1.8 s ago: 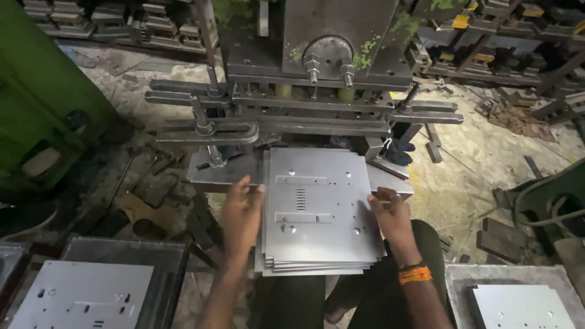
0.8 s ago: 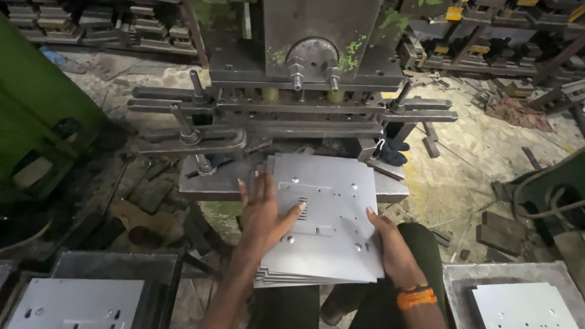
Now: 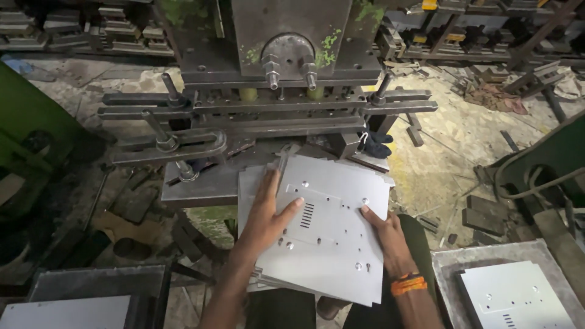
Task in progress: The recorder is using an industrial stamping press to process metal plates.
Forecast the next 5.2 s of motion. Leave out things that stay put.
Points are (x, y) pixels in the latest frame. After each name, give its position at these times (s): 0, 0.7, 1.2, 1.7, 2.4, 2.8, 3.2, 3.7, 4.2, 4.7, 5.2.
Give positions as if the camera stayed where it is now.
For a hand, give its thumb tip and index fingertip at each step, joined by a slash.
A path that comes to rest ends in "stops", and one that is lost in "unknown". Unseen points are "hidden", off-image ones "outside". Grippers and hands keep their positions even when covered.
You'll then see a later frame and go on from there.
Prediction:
stack of punched metal plates: (325, 226) (329, 230) (334, 232) (316, 182) (309, 199) (304, 192) (300, 187) (385, 269) outside outside outside
left hand: (300, 202)/(272, 169) (278, 169)/(272, 182) (301, 171)/(277, 179) (265, 143)/(237, 136) (262, 214)/(224, 181) (247, 190)/(233, 170) (250, 165)/(248, 156) (332, 237)/(332, 230) (453, 303)/(449, 295) (451, 319)/(428, 297) (489, 317)/(492, 328)
right hand: (363, 210)/(364, 208) (369, 216)/(369, 211) (368, 213)/(377, 223) (368, 177)/(380, 170) (357, 197)/(370, 178) (356, 189)/(367, 171) (348, 189)/(353, 187) (439, 268)/(436, 268) outside (552, 327)/outside (553, 324)/outside

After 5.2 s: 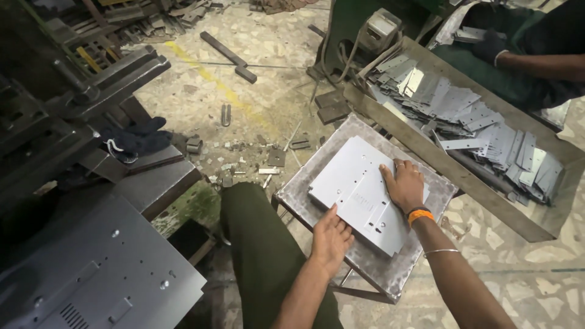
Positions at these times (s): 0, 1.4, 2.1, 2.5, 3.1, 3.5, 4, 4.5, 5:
stack of punched metal plates: (367, 192) (338, 197) stops
stack of punched metal plates: (96, 279) (96, 279) (96, 279) (96, 279) (96, 279) (96, 279) (107, 304) (117, 306) (97, 319)
left hand: (333, 208)/(349, 207) outside outside outside outside outside outside outside outside
right hand: (382, 168)/(395, 161) (125, 258)/(128, 251) (112, 274)/(115, 265) outside outside (81, 288)/(83, 286) (137, 258)/(146, 242) (148, 263)/(151, 258) (145, 265)/(148, 260)

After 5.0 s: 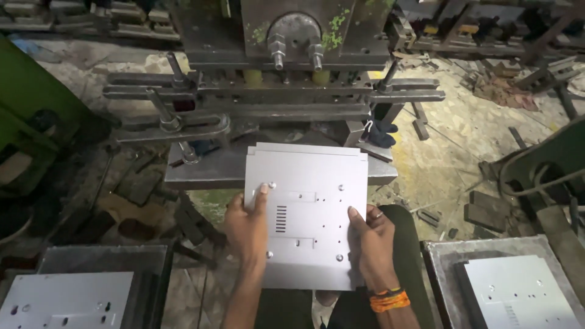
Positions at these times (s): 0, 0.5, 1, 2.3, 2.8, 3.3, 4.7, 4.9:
stack of punched metal plates: (306, 217) (324, 137) (324, 133) (320, 132) (341, 158) (456, 262) (555, 313) (550, 316)
left hand: (265, 189)/(260, 195) (256, 123)/(262, 133) (275, 129)/(264, 120) (263, 121)/(262, 139) (281, 140)/(287, 152) (391, 233)/(395, 240) (475, 286)/(474, 284) (401, 250)/(403, 238)
right hand: (351, 210)/(351, 208) (376, 141)/(378, 135) (368, 135)/(373, 136) (356, 142)/(359, 134) (383, 165)/(382, 159) (498, 254)/(492, 261) (525, 279)/(561, 279) (437, 231)/(440, 224)

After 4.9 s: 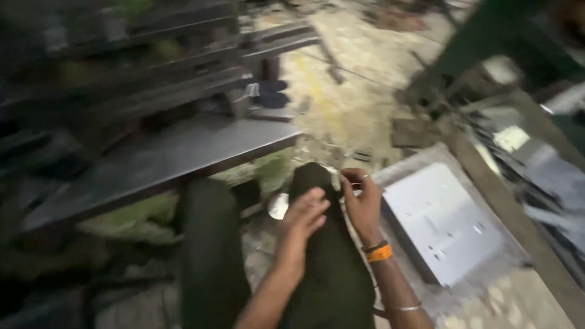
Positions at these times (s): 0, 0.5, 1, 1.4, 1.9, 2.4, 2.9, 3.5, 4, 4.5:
slotted metal plate: hidden outside outside outside outside outside outside (104, 269) (146, 143) (143, 144)
left hand: (312, 208)/(315, 194) (12, 322)/(30, 304) outside outside outside outside outside (9, 304)/(48, 273) (120, 159)/(135, 155) (107, 157)/(124, 158)
right hand: (344, 178)/(346, 170) outside outside outside outside outside/(48, 309) outside (189, 227)/(190, 207) (227, 117)/(220, 109) (220, 122)/(215, 120)

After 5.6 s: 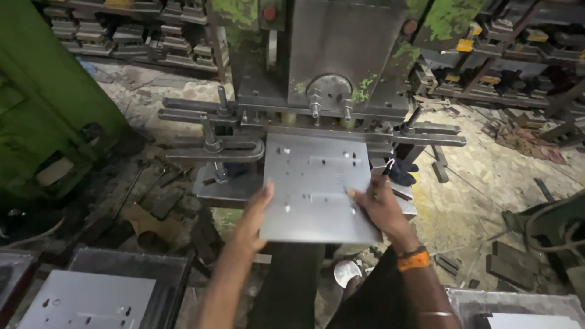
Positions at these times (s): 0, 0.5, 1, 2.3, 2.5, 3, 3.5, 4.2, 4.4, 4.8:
slotted metal plate: (318, 187) (346, 258) (333, 194) (322, 184) (319, 189) (308, 227) stops
slotted metal plate: (90, 306) (90, 306) (90, 306) (90, 306) (90, 306) (90, 306) outside outside outside (151, 309)
left hand: (267, 188)/(285, 186) (283, 242)/(318, 236) (294, 174)/(305, 179) (253, 171)/(275, 176) (234, 195)/(250, 196) (157, 259)/(171, 255) (80, 273)/(68, 273) (24, 273)/(15, 290) (55, 264)/(47, 280) (135, 238)/(137, 242)
right hand: (356, 187)/(369, 179) (318, 236)/(320, 168) (377, 192)/(372, 182) (365, 174)/(358, 171) (365, 184)/(361, 178) (351, 219)/(356, 212) outside/(150, 308) outside/(159, 321) outside (253, 280)/(255, 265)

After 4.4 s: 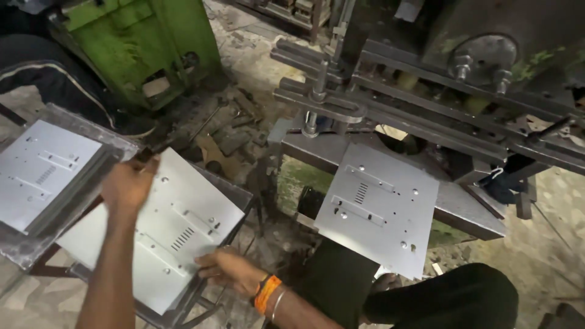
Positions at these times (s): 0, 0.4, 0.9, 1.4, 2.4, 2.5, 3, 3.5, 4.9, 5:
slotted metal plate: (165, 228) (299, 214) (451, 183) (451, 159) (455, 162) (462, 163) (483, 234) (473, 189) (430, 167) (425, 167)
left hand: (154, 159)/(144, 171) (219, 159)/(215, 165) (382, 179)/(380, 178) (380, 156)/(375, 159) (375, 155)/(372, 160) (376, 155)/(373, 153) (331, 197)/(355, 201) (341, 182)/(375, 179) (320, 158)/(330, 156) (309, 157)/(321, 157)
right hand: (201, 259)/(202, 258) (314, 233)/(318, 221) (479, 196)/(466, 195) (468, 171)/(457, 175) (465, 170)/(461, 168) (458, 167)/(467, 170) (406, 203)/(396, 154) (486, 195)/(523, 184) (468, 175)/(460, 172) (467, 176)/(462, 175)

